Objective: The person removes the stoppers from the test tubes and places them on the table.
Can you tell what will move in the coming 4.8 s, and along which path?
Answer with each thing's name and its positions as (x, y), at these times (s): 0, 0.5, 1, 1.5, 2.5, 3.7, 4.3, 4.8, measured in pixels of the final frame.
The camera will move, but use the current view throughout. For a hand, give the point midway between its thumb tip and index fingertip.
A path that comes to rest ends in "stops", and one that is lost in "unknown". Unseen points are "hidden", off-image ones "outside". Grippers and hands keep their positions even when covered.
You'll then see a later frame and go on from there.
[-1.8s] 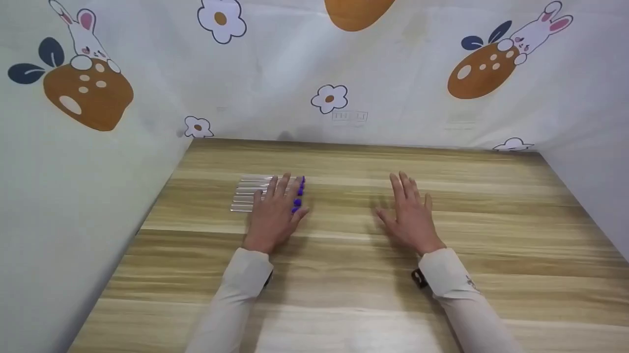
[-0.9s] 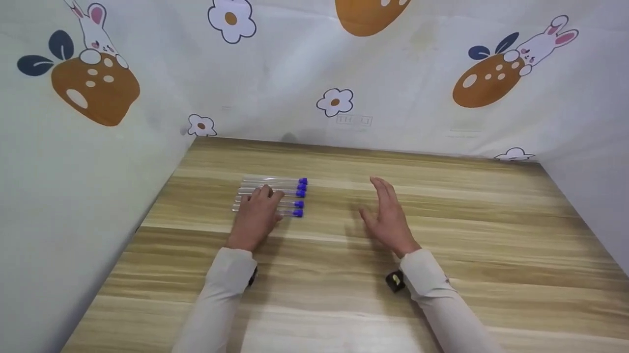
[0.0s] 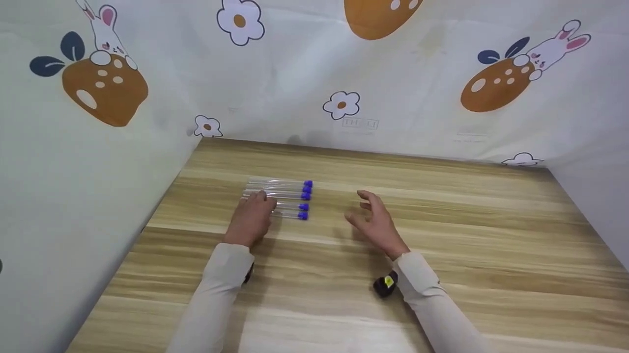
clear test tube: (271, 213) (271, 214) (276, 222) (281, 218) (302, 198) (322, 201) stops
blue stopper: (303, 216) (303, 217) (308, 224) (314, 218) (336, 199) (359, 204) stops
left hand: (267, 215) (267, 213) (273, 218) (279, 215) (296, 196) (317, 199) stops

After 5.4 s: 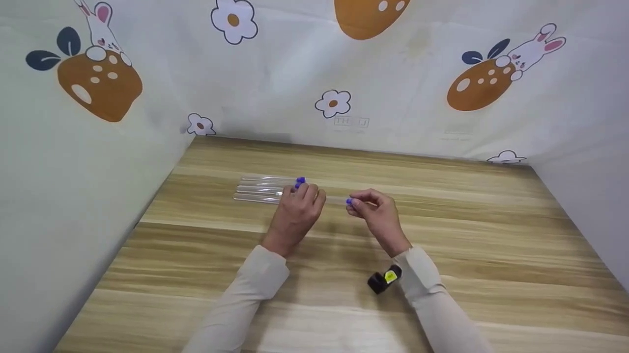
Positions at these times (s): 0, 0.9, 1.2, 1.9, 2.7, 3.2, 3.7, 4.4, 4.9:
blue stopper: (349, 201) (352, 202) (353, 200) (354, 200) (353, 202) (353, 202) (352, 203) (358, 203) (362, 204)

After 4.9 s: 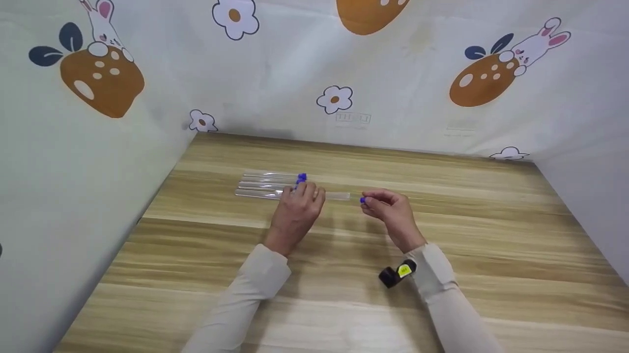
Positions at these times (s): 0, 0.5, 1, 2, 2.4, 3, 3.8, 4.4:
clear test tube: (313, 194) (310, 195) (306, 200) (303, 199) (301, 199) (299, 202) (289, 224) (289, 226)
blue stopper: (364, 200) (368, 201) (376, 205) (397, 203) (410, 206) (424, 217) (423, 230) (424, 231)
left hand: (311, 194) (307, 195) (302, 199) (299, 200) (296, 200) (296, 199) (291, 220) (288, 228)
right hand: (360, 201) (365, 203) (373, 205) (393, 204) (406, 206) (421, 217) (422, 227) (421, 228)

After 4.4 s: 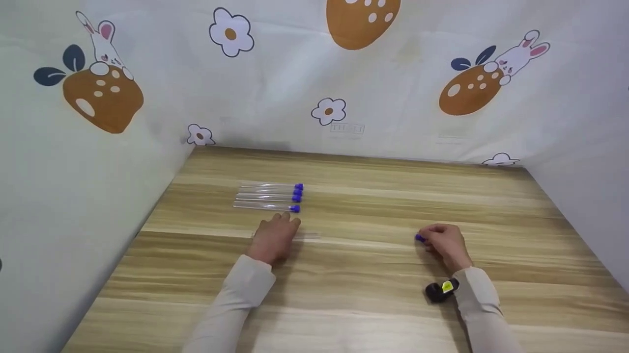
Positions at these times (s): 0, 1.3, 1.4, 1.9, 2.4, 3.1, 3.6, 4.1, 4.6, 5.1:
left hand: (285, 238) (292, 214) (288, 209) (276, 204) (273, 204) (267, 205) (267, 207) (264, 213) (265, 208) (272, 204)
right hand: (417, 235) (419, 217) (416, 213) (403, 209) (387, 203) (372, 202) (369, 197) (358, 198) (354, 198) (349, 199)

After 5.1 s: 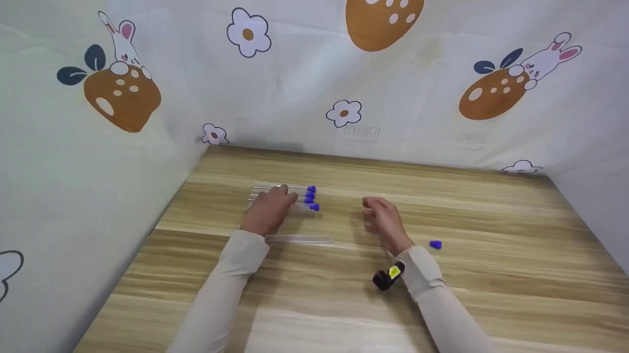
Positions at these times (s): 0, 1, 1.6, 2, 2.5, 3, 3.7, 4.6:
clear test tube: (281, 205) (294, 201) (306, 201) (316, 203) (322, 206) (327, 209) stops
blue stopper: (314, 207) (328, 203) (340, 204) (350, 207) (357, 210) (363, 213) stops
left hand: (285, 206) (296, 201) (308, 201) (317, 203) (324, 206) (330, 209) (335, 212) (336, 211)

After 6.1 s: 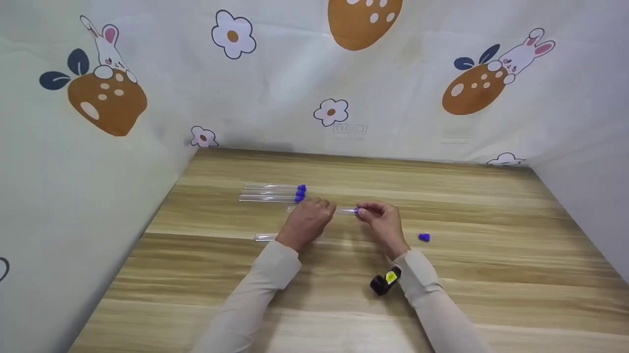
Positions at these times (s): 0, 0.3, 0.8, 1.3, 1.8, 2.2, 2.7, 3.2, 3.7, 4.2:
blue stopper: (357, 211) (356, 211) (356, 210) (357, 209) (358, 209) (361, 207) (366, 207) (371, 207) (381, 204) (390, 202)
right hand: (355, 212) (355, 212) (355, 209) (355, 208) (357, 208) (359, 206) (363, 205) (368, 204) (377, 202) (386, 200)

